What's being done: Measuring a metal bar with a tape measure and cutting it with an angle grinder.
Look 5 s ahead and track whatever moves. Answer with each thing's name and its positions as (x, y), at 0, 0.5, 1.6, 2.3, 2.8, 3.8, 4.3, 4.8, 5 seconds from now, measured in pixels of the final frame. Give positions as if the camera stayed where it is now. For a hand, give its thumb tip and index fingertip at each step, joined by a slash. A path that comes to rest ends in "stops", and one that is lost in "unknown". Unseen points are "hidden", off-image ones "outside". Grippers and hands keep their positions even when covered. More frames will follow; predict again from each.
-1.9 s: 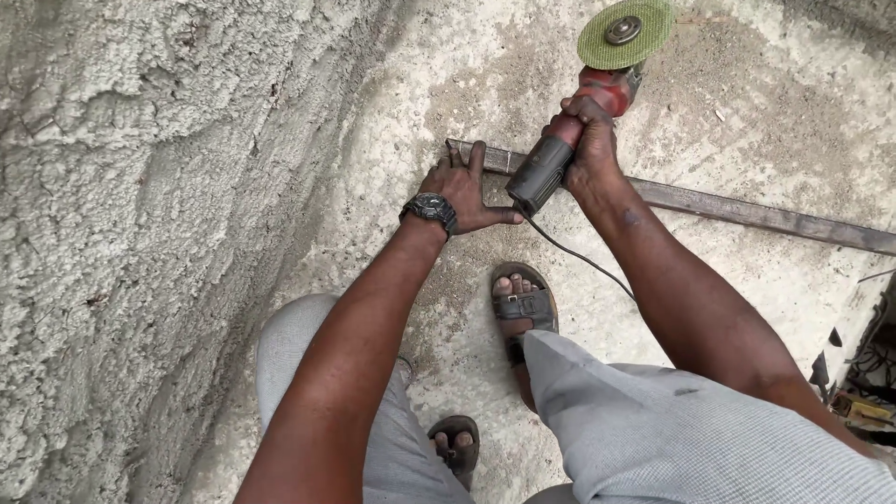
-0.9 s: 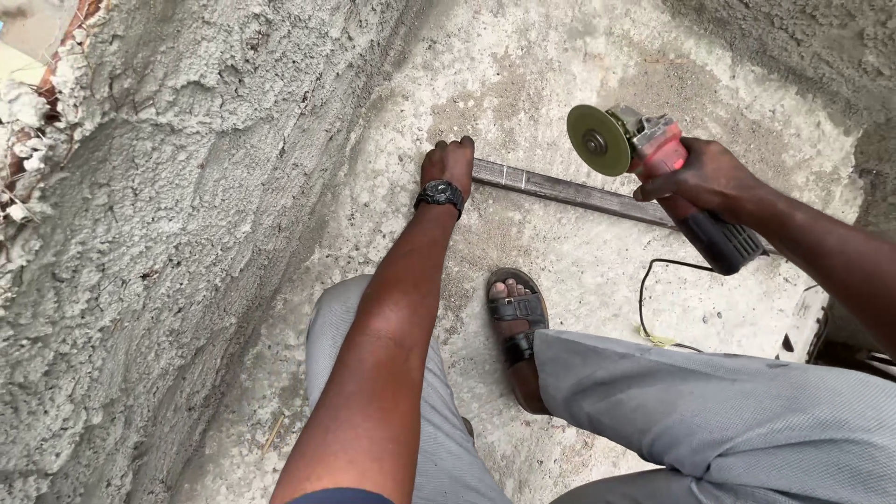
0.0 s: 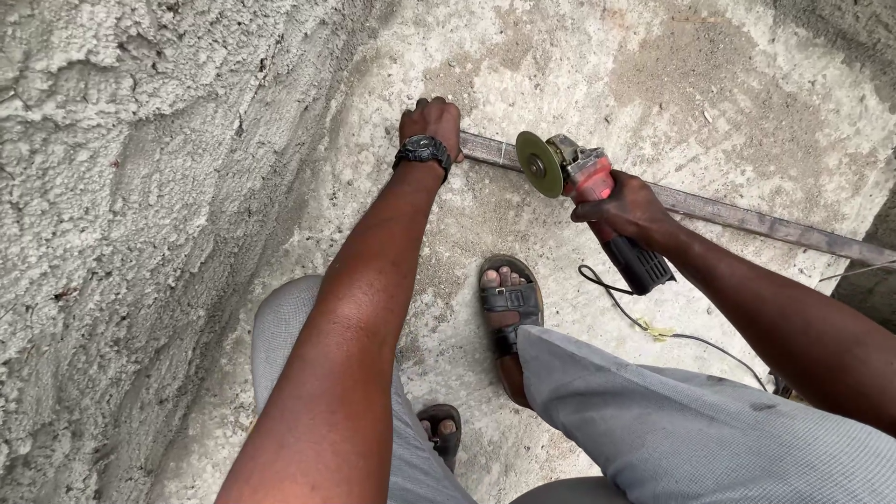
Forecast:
red and black angle grinder: (592, 190) (590, 192) (589, 196) (590, 187) (589, 186) (583, 175) stops
right hand: (578, 220)/(587, 196) (576, 222)/(588, 197) (574, 225)/(587, 199) (577, 218)/(592, 194) (577, 218)/(591, 194) (571, 208)/(589, 186) stops

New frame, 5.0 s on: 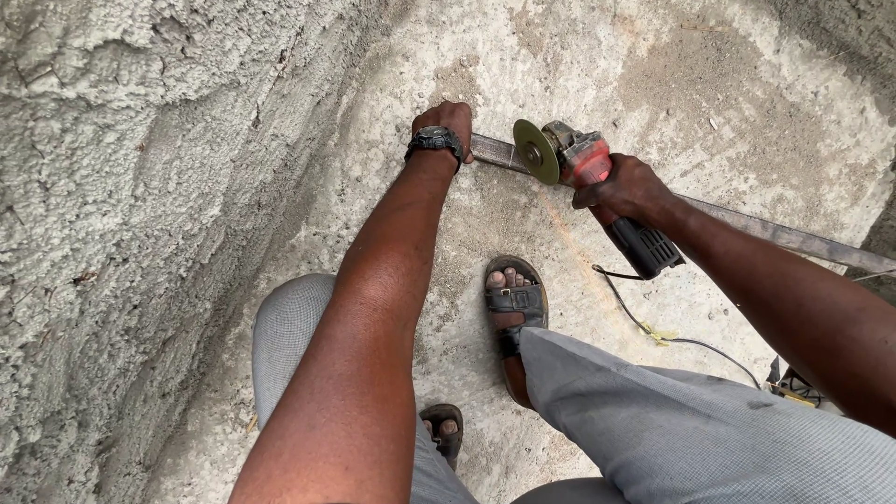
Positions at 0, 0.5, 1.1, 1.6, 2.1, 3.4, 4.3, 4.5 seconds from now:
red and black angle grinder: (591, 174) (592, 182) (589, 178) (589, 177) (590, 177) (596, 180) (662, 279) (642, 284)
long square metal bar: (694, 209) (683, 207) (682, 208) (680, 207) (680, 207) (680, 215) (699, 249) (693, 248)
left hand: (465, 155)/(454, 136) (466, 159)/(453, 135) (467, 160)/(456, 137) (467, 161)/(456, 137) (468, 159)/(458, 132) (467, 167)/(455, 150) (477, 216)/(464, 209) (478, 220)/(468, 214)
right hand: (578, 206)/(597, 184) (580, 214)/(598, 193) (575, 211)/(595, 191) (575, 210)/(594, 191) (575, 210)/(594, 190) (581, 210)/(598, 187) (637, 295)/(652, 279) (618, 301)/(631, 285)

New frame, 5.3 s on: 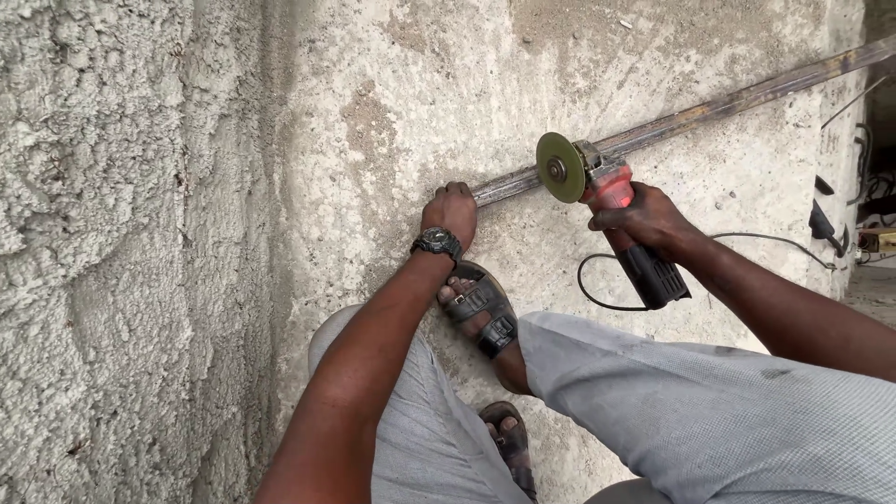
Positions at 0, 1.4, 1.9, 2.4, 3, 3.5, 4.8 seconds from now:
left hand: (463, 210)/(456, 194) (483, 204)/(480, 194) (484, 206)/(480, 194) (484, 208)/(480, 195) (482, 209)/(479, 197) (484, 209)/(478, 199) (487, 217)/(478, 203)
right hand: (594, 226)/(603, 206) (591, 224)/(604, 210) (592, 222)/(603, 211) (591, 225)/(602, 217) (592, 233)/(603, 223) (595, 244)/(607, 231) (595, 242)/(604, 231)

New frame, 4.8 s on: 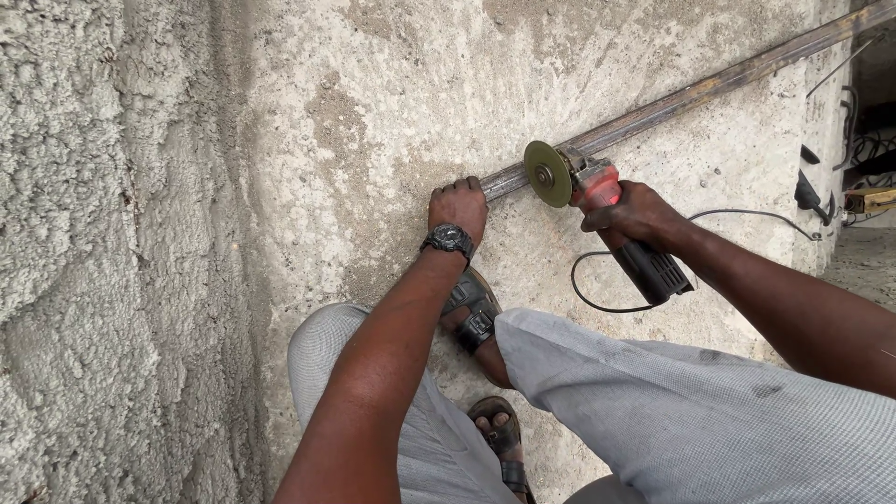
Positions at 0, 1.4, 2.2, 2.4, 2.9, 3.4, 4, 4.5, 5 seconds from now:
red and black angle grinder: (602, 200) (623, 179) (625, 179) (624, 183) (625, 197) (627, 205) (649, 223) (624, 227) (618, 225)
long square metal bar: (672, 105) (677, 121) (672, 140) (663, 132) (661, 142) (691, 143) (672, 128) (663, 121) (658, 120)
left hand: (475, 205)/(465, 191) (485, 219)/(473, 208) (479, 237)/(483, 217) (473, 227)/(475, 214) (472, 235)/(485, 220) (500, 253)/(487, 223) (510, 225)/(494, 207) (509, 221)/(488, 213) (508, 222)/(487, 213)
right hand: (589, 228)/(598, 214) (601, 204)/(615, 184) (603, 205)/(615, 185) (601, 210)/(616, 189) (602, 226)/(620, 206) (600, 223)/(622, 205) (631, 245)/(646, 223) (608, 250)/(624, 228) (601, 249)/(621, 225)

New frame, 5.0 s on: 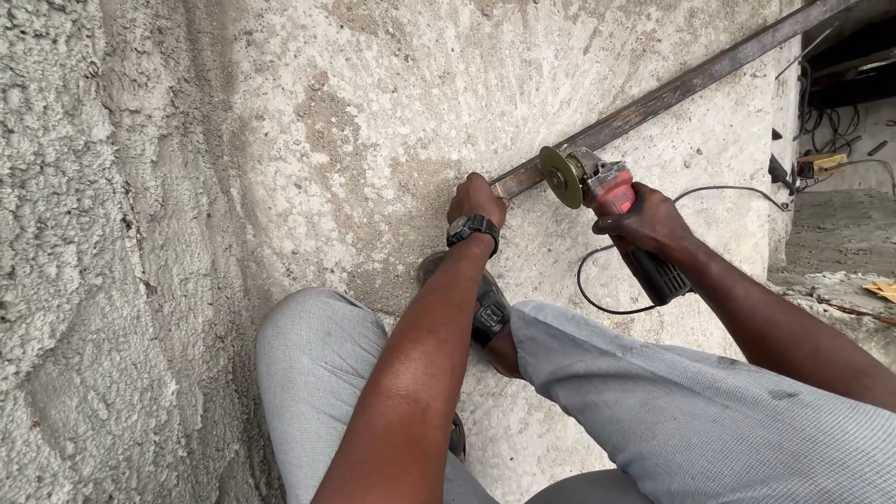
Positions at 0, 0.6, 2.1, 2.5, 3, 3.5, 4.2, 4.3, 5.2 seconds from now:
red and black angle grinder: (615, 206) (614, 207) (608, 198) (613, 208) (632, 202) (647, 217) (640, 266) (641, 286) (599, 320)
long square metal bar: (658, 99) (661, 103) (670, 113) (667, 109) (652, 113) (655, 130) (624, 182) (621, 187) (582, 208)
left hand: (506, 202)/(483, 193) (509, 205)/(484, 194) (510, 210)/(484, 198) (510, 210)/(482, 200) (502, 217)/(476, 208) (494, 237)/(489, 227) (525, 284)/(514, 288) (525, 285)/(514, 289) (513, 289)/(503, 295)
right hand: (598, 230)/(617, 207) (597, 230)/(617, 206) (591, 224)/(610, 202) (595, 232)/(614, 210) (607, 226)/(628, 207) (621, 234)/(640, 219) (618, 283)/(636, 267) (619, 301)/(636, 286) (582, 334)/(599, 319)

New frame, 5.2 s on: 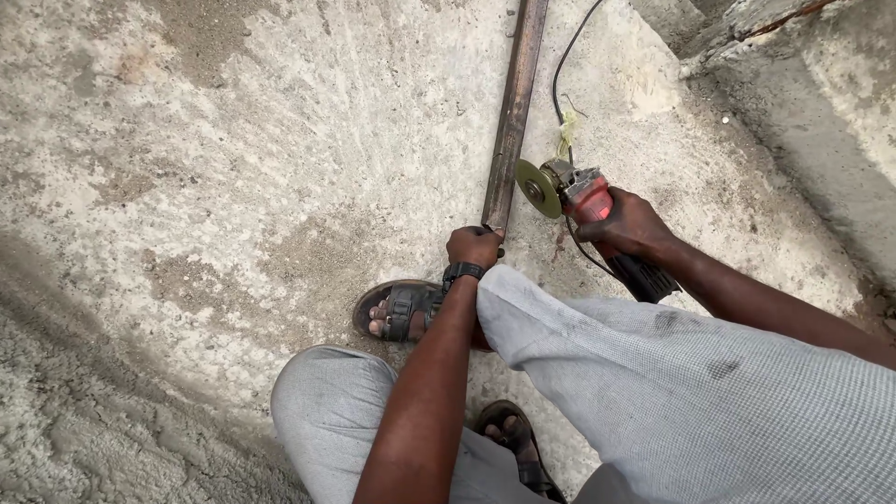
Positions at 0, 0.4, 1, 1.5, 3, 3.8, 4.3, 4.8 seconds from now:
red and black angle grinder: (592, 211) (593, 215) (590, 216) (585, 209) (574, 190) (581, 205) (575, 190) (583, 203)
right hand: (582, 237)/(594, 209) (579, 242)/(593, 212) (578, 242)/(589, 220) (573, 237)/(586, 215) (563, 221)/(579, 201) (566, 234)/(583, 211) (560, 221)/(577, 198) (568, 232)/(584, 208)

